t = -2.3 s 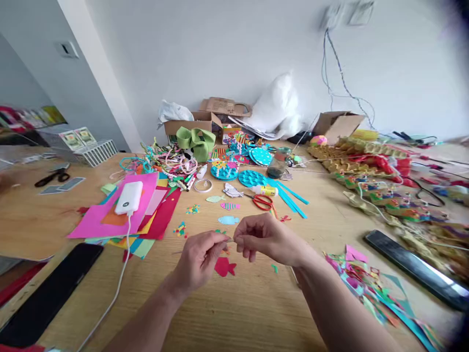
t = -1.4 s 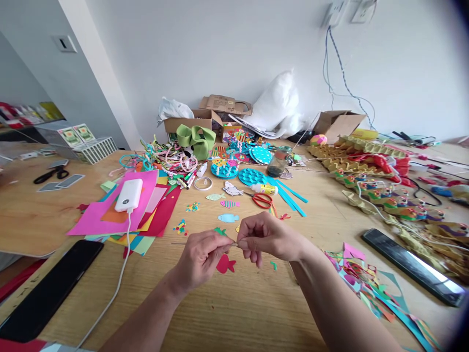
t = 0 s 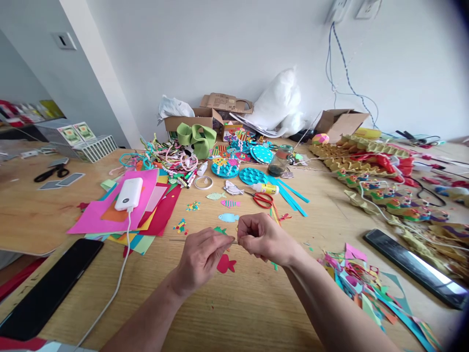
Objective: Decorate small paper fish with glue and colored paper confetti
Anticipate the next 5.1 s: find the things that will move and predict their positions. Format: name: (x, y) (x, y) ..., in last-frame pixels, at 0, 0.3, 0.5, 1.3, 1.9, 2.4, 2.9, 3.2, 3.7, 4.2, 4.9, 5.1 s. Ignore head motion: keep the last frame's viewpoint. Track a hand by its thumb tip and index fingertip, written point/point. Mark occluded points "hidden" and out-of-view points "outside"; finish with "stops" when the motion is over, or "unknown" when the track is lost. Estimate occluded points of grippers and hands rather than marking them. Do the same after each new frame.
right hand: (242, 245)/(244, 243) (242, 245)/(243, 243) (239, 243)/(240, 242) (244, 248)/(247, 256) (240, 249)/(242, 248) (234, 242)/(239, 250) (242, 250)/(245, 251) (245, 248)/(244, 248) (242, 249)/(243, 249) (239, 247)/(240, 246) stops

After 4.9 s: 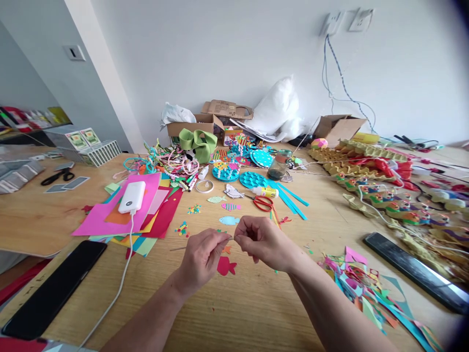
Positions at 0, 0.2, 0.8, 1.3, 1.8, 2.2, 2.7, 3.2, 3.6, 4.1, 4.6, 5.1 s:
thin wooden stick: (204, 243) (205, 245) (223, 255) (239, 265) (258, 212) (236, 230) (249, 223) (248, 223) (248, 222) (226, 179) (221, 177) (213, 183)
light blue paper fish: (229, 220) (229, 220) (229, 220) (229, 220) (229, 220) (229, 220) (229, 220) (225, 220) (217, 222) stops
dark green paper fish: (220, 233) (220, 233) (220, 233) (220, 233) (219, 235) (218, 236) (224, 244) stops
left hand: (225, 241)/(234, 241) (226, 242)/(232, 245) (205, 221)/(206, 221) (209, 219)/(208, 218) (232, 239)/(232, 237) (205, 239)/(214, 239) (214, 243)/(225, 237) (221, 237)/(223, 226) (211, 234)/(213, 229) (219, 237)/(220, 226) (230, 243)/(226, 225) (231, 246)/(226, 227)
right hand: (237, 244)/(240, 243) (240, 245)/(242, 245) (282, 276)/(300, 289) (275, 305)/(257, 274) (249, 214)/(238, 205) (232, 238)/(219, 231) (242, 228)/(233, 222) (241, 229)/(233, 223) (240, 225)/(232, 216) (224, 177)/(220, 180) (214, 170)/(214, 181) (202, 182)/(204, 193)

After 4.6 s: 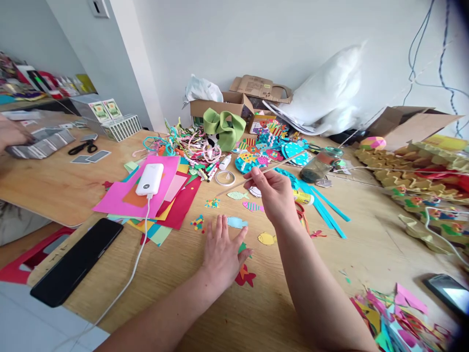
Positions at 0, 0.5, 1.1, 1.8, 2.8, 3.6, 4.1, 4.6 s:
thin wooden stick: (256, 176) (244, 181) (225, 194) (254, 183) (219, 201) (214, 207) (222, 199) (217, 202)
left hand: (249, 249)/(247, 227) (250, 253)/(246, 229) (256, 259)/(245, 237) (248, 250)/(244, 227) (248, 250)/(240, 230) (250, 249)/(240, 226) (250, 251)/(239, 237) (250, 250)/(241, 231)
right hand: (251, 167)/(244, 179) (231, 180)/(230, 192) (216, 198)/(217, 207) (246, 178)/(245, 187) (210, 204)/(214, 216) (205, 211)/(209, 222) (212, 202)/(213, 214) (209, 205)/(211, 216)

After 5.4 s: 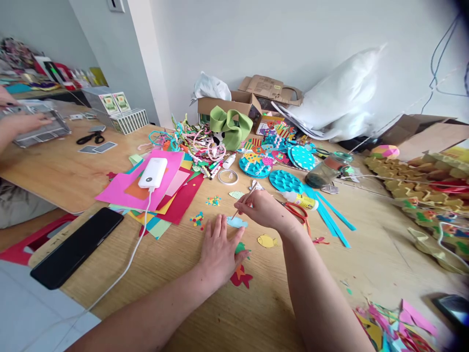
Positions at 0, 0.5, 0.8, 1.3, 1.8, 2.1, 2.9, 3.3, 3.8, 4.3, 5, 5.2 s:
thin wooden stick: (245, 199) (246, 200) (249, 196) (246, 195) (242, 187) (216, 196) (212, 199) (214, 195) (215, 198) (243, 185) (241, 197) (243, 194)
right hand: (238, 204)/(240, 217) (239, 201)/(241, 214) (239, 201)/(243, 216) (237, 200)/(239, 214) (230, 190)/(231, 205) (205, 199)/(208, 212) (203, 203)/(205, 212) (206, 199)/(208, 211) (204, 206)/(209, 215) (229, 192)/(233, 203) (234, 204)/(236, 218) (236, 201)/(237, 214)

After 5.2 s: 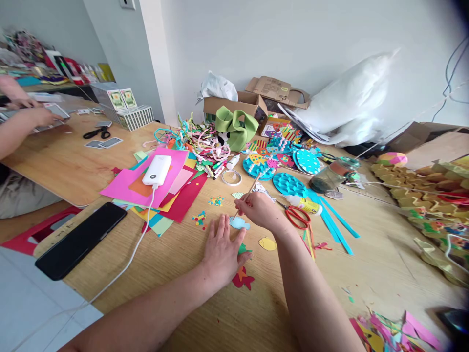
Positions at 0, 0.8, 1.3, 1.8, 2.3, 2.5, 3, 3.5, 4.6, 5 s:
thin wooden stick: (247, 196) (230, 191) (219, 198) (218, 199) (258, 188) (262, 195) (253, 201) stops
right hand: (239, 202)/(240, 215) (216, 197)/(218, 211) (207, 203)/(208, 214) (205, 204)/(207, 215) (244, 187)/(240, 202) (250, 195)/(248, 210) (243, 202)/(242, 214) stops

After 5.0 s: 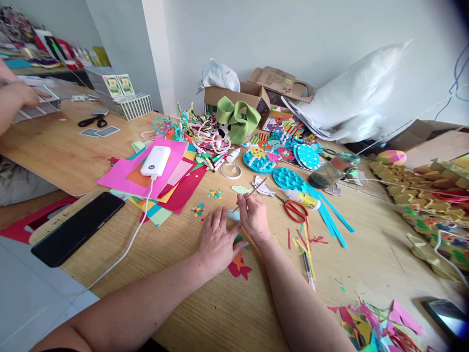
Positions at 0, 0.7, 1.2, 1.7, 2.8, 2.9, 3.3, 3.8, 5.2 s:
thin wooden stick: (250, 195) (253, 193) (250, 193) (259, 192) (230, 198) (230, 198) (220, 205) (225, 203) (246, 192)
left hand: (244, 241)/(242, 224) (244, 241)/(242, 223) (243, 240)/(241, 223) (246, 241)/(243, 223) (239, 234)/(239, 216) (238, 232)/(239, 216) unknown
right hand: (239, 195)/(238, 207) (242, 193)/(241, 207) (239, 194)/(240, 207) (246, 191)/(243, 205) (214, 203)/(214, 211) (213, 205)/(212, 212) (207, 209)/(206, 216) (210, 207)/(208, 216) (238, 199)/(237, 206)

